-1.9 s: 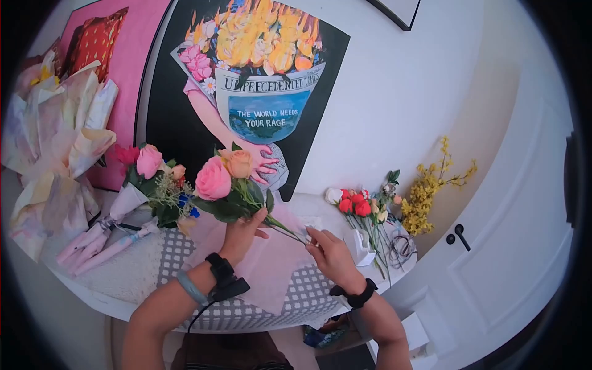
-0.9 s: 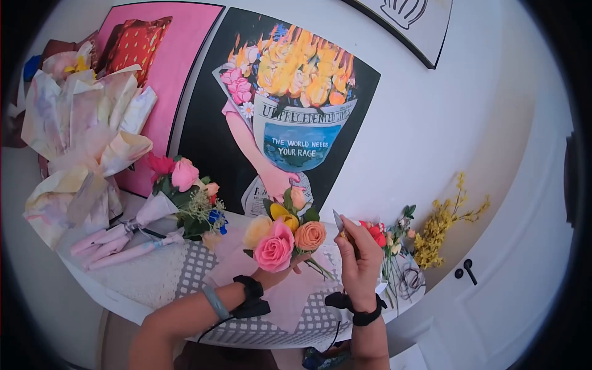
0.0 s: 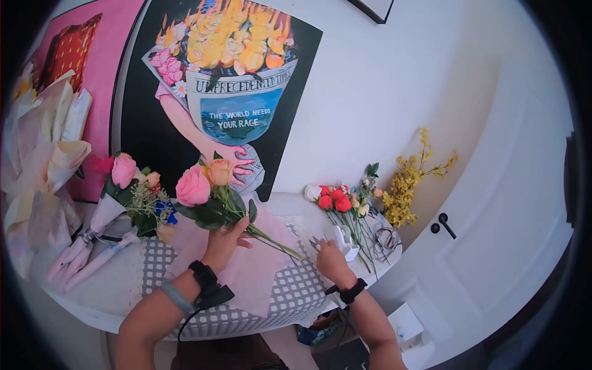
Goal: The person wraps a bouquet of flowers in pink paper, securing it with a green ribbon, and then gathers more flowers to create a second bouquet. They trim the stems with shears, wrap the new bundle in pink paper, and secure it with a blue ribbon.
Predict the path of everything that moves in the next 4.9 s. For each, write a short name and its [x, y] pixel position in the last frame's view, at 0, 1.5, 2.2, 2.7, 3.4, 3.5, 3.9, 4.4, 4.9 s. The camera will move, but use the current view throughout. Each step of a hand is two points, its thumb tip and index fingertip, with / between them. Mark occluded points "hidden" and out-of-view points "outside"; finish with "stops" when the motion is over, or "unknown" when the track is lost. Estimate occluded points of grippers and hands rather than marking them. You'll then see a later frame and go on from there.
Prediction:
mixed rose bouquet: [222, 203] [235, 208] [229, 215] [230, 222] [223, 213] [224, 211] [222, 207] [219, 209] [218, 214]
yellow-handled shears: [317, 246] [317, 258] hidden hidden [317, 250] [317, 249] [319, 253] [298, 239] [303, 244]
red rose: [339, 197] [306, 137] [235, 176] [246, 201] [230, 185] [229, 183] [226, 180] [222, 183] [221, 186]
left hand: [246, 219]/[247, 219] [259, 229]/[257, 221] [261, 234]/[262, 224] [265, 240]/[267, 235] [254, 229]/[257, 225] stops
right hand: [319, 254]/[321, 240] [343, 200]/[342, 199] [282, 239]/[278, 233] [282, 247]/[274, 240] [318, 250]/[324, 250] [318, 252]/[325, 252] [322, 255]/[328, 254] [295, 247]/[298, 236] [302, 250]/[302, 239]

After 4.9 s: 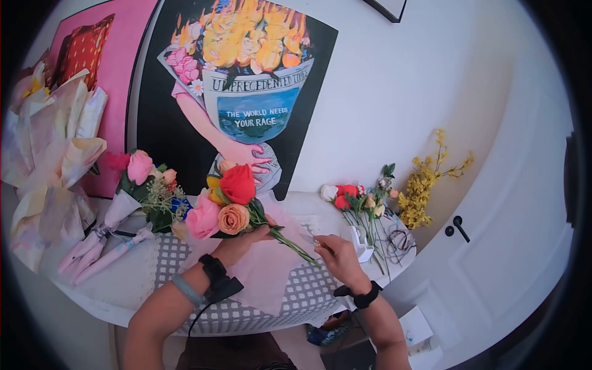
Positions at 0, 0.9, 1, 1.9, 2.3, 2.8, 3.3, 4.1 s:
mixed rose bouquet: [234, 212] [251, 217] [249, 216] [235, 201] [237, 199] [237, 207] [335, 215] [334, 232]
yellow-handled shears: [318, 244] [302, 220] [293, 213] [334, 230] [333, 248] stops
red rose: [238, 184] [267, 190] [266, 190] [238, 171] [243, 171] [235, 175] [328, 191] hidden
left hand: [267, 226]/[271, 223] [257, 217]/[266, 210] [258, 215]/[267, 210] [263, 218]/[265, 212] [266, 222]/[269, 217] [269, 226]/[272, 218] [363, 221]/[363, 218] [359, 232]/[357, 236]
right hand: [317, 250]/[317, 238] [287, 225]/[285, 200] [277, 222]/[276, 197] [332, 236]/[335, 230] [328, 241]/[330, 233] [292, 246]/[288, 243] [377, 237]/[372, 233] [374, 243]/[371, 244]

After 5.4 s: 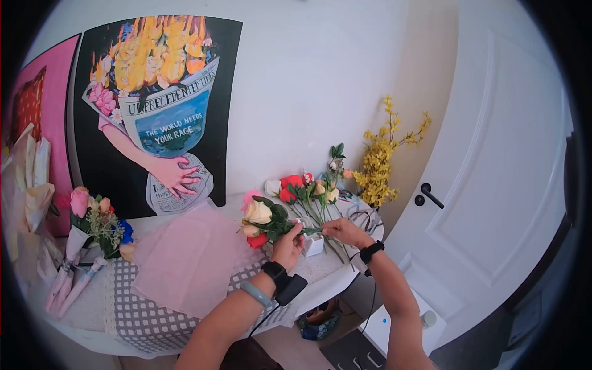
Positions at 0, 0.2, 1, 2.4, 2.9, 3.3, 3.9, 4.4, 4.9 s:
mixed rose bouquet: [272, 223] [273, 223] [246, 201] [144, 286] [138, 299] [144, 310] [146, 312] [142, 310] [138, 312]
red rose: [256, 240] [259, 239] [228, 216] [133, 309] [132, 323] [142, 333] [142, 330] [141, 333] [138, 337]
left hand: [299, 225]/[297, 224] [299, 226]/[298, 224] [282, 216]/[283, 217] [210, 325]/[213, 314] [202, 307]/[201, 301] [200, 306]/[196, 304] [202, 302]/[197, 301] [194, 315]/[189, 303] [184, 319]/[186, 309]
right hand: [325, 233]/[322, 232] [325, 234]/[323, 235] [308, 234]/[310, 234] [202, 281]/[207, 281] [204, 291]/[204, 287] [213, 299]/[212, 297] [213, 305]/[213, 300] [206, 296]/[206, 294] [202, 292]/[207, 290]

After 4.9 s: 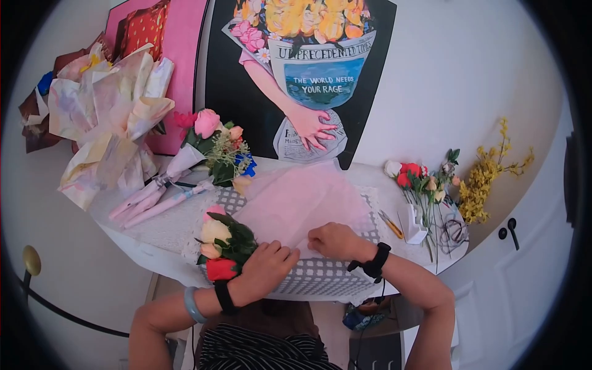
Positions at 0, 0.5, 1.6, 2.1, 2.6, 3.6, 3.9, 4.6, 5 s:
mixed rose bouquet: [234, 245] [234, 245] [251, 236] [253, 217] [268, 218] [271, 205] [280, 206] [280, 208] [275, 220]
red rose: [221, 269] [221, 270] [242, 232] [254, 209] [275, 196] hidden hidden hidden hidden
pink wrapping paper sheet: [302, 211] [302, 210] [309, 214] [316, 211] [317, 210] [327, 206] [325, 207] [326, 207] [322, 214]
left hand: [285, 265]/[293, 255] [286, 265]/[292, 256] [307, 259]/[302, 259] [317, 247]/[308, 244] [312, 261]/[317, 255] [321, 244]/[322, 236] [323, 254]/[328, 248] [322, 247]/[335, 234] [254, 243]/[287, 219]
right hand: [312, 244]/[317, 243] [309, 259]/[308, 254] [326, 267]/[330, 263] [325, 263]/[328, 259] [330, 261]/[333, 258] [334, 255]/[335, 251] [343, 254]/[340, 249] [344, 263]/[343, 253] [347, 264]/[342, 258]

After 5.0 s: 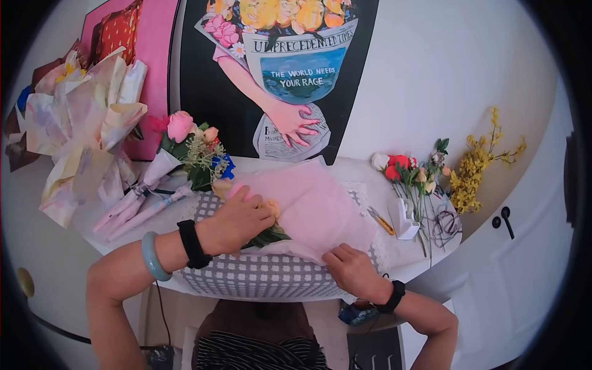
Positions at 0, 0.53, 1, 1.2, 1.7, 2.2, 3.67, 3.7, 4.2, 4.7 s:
mixed rose bouquet: [256, 226] [245, 226] [228, 214] [234, 225] [237, 219] [235, 215] [242, 223] [241, 223] [246, 214] [247, 210]
red rose: hidden hidden hidden hidden hidden hidden [225, 241] [225, 241] [234, 222] [239, 209]
left hand: [236, 251]/[268, 223] [235, 228]/[246, 224] [250, 264]/[281, 237] [304, 277]/[311, 264] [311, 253]/[312, 251] [304, 249]/[313, 243] [303, 265]/[298, 250] [303, 264]/[297, 249] [308, 259]/[308, 254] [310, 249]/[308, 247]

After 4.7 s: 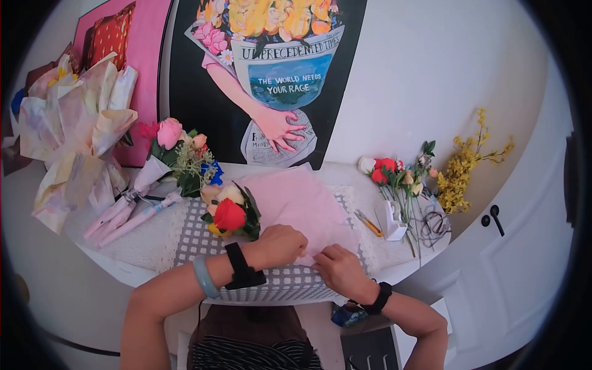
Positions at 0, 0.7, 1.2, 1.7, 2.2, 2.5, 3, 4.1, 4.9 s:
mixed rose bouquet: [236, 215] [240, 217] [243, 215] [240, 225] [235, 234] [242, 226] [245, 228] [267, 196] [281, 187]
red rose: [228, 215] [236, 208] [247, 197] [245, 210] [236, 220] [248, 204] [252, 203] hidden [266, 186]
pink wrapping paper sheet: [301, 220] [299, 227] [304, 226] [305, 237] [308, 240] [308, 237] [303, 232] [301, 210] [311, 205]
left hand: [298, 252]/[296, 250] [297, 268]/[297, 260] [300, 257]/[302, 248] [304, 267]/[306, 263] [303, 269]/[305, 265] [310, 270]/[313, 265] [306, 264]/[312, 257] [320, 248]/[326, 241] [323, 240]/[334, 234]
right hand: [316, 267]/[321, 263] [317, 269]/[318, 266] [320, 272]/[321, 264] [325, 280]/[329, 271] [329, 282]/[329, 269] [331, 274]/[330, 268] [328, 270]/[328, 263] [332, 256]/[334, 253] [338, 249]/[340, 245]

